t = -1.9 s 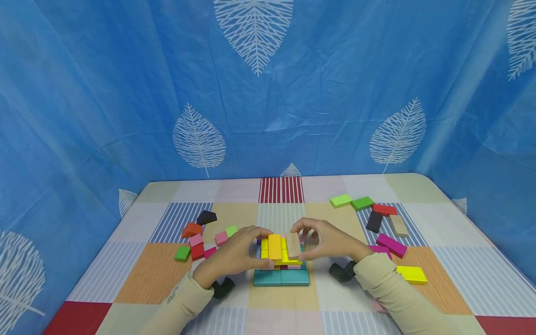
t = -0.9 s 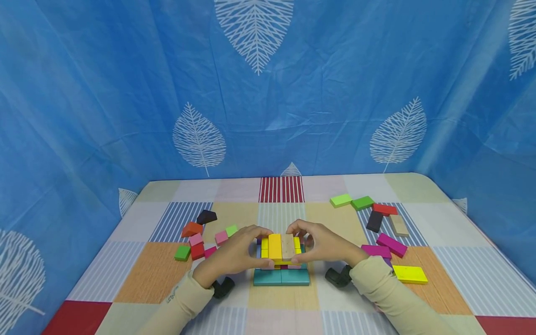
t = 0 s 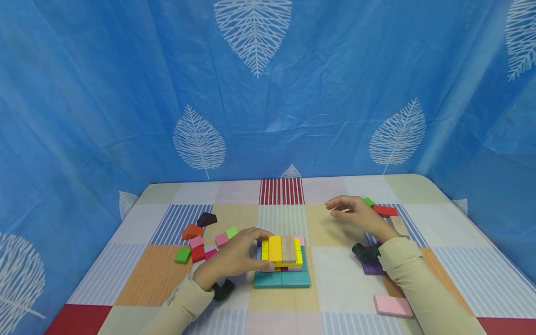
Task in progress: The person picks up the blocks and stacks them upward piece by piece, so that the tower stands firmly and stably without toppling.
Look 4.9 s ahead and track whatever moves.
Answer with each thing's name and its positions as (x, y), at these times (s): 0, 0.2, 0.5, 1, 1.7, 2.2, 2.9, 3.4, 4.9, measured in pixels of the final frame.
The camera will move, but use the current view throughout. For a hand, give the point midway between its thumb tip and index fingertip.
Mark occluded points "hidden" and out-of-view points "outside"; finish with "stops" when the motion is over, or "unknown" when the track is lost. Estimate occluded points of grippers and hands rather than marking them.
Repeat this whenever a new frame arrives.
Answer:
lime green flat block: (340, 202) (340, 202) (340, 202) (336, 205) (316, 212) (299, 222) (283, 237) stops
right hand: (331, 210) (341, 202) (348, 199) (344, 209) (323, 217) (308, 225) (290, 240) (287, 242) (369, 200)

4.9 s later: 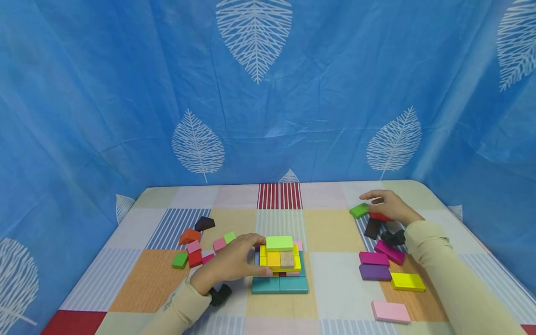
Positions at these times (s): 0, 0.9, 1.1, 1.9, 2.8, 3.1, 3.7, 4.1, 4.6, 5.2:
green flat block: (360, 210) (352, 211) (346, 211) (320, 230) (293, 254) (289, 256) (282, 255) stops
right hand: (366, 205) (360, 212) (354, 213) (328, 232) (301, 256) (297, 259) (291, 258) (290, 258) (294, 253) (307, 248)

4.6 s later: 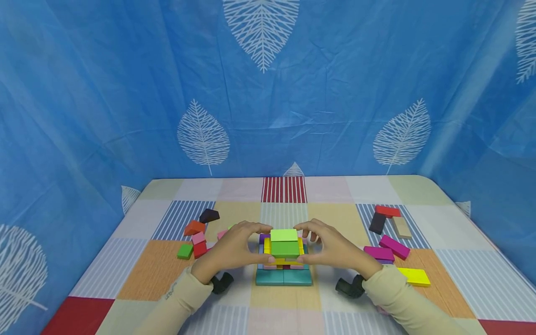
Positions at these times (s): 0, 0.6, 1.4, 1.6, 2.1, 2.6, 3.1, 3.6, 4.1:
light pink flat block: hidden (391, 303) (391, 303) (391, 303) (391, 304) (376, 293) (350, 263) (324, 240) (303, 227)
right hand: (297, 245) (311, 241) (387, 255) (396, 267) (397, 303) (379, 298) (349, 267) (325, 243) (305, 230)

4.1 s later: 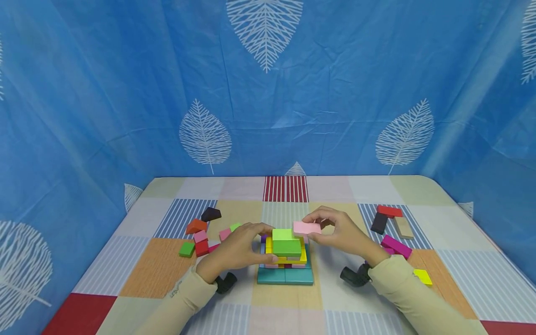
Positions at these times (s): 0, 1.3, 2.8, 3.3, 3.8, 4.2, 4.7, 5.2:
light pink flat block: (307, 228) (285, 230) stops
purple flat block: (381, 264) (381, 264) (381, 264) (381, 264) (376, 266) (364, 264) (334, 247) (307, 244)
right hand: (308, 231) (286, 233) (363, 247) (394, 265) (388, 272) (374, 270) (343, 253) (316, 248)

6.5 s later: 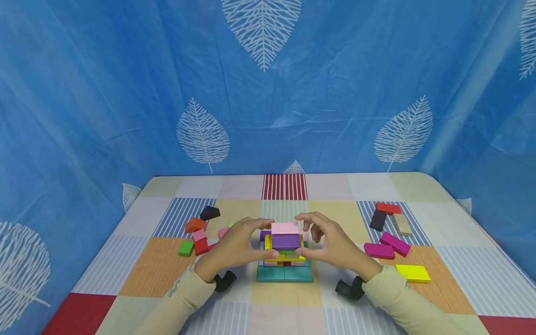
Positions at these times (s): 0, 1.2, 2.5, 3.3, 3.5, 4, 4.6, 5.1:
magenta flat block: (379, 250) (379, 250) (365, 240) (329, 224) (319, 222) (297, 224) (285, 225) (285, 224)
right hand: (298, 237) (357, 242) (367, 246) (331, 226) (321, 224) (300, 225) (288, 226) (291, 224)

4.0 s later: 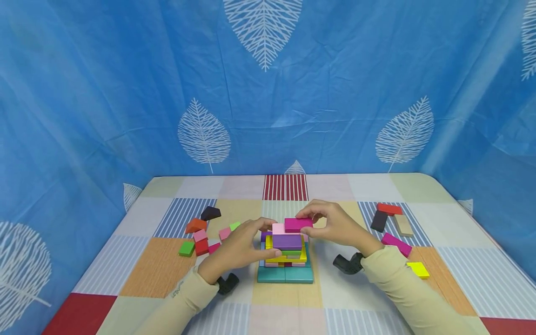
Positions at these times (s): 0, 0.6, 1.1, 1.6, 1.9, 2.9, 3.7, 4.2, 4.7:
magenta flat block: (298, 224) (287, 226) stops
yellow flat block: (418, 270) (418, 270) (418, 270) (418, 270) (418, 270) (412, 270) (397, 261) (373, 249) (348, 245)
right hand: (301, 226) (289, 227) (292, 225) (336, 223) (361, 231) (423, 266) (411, 263) (384, 252) (358, 247)

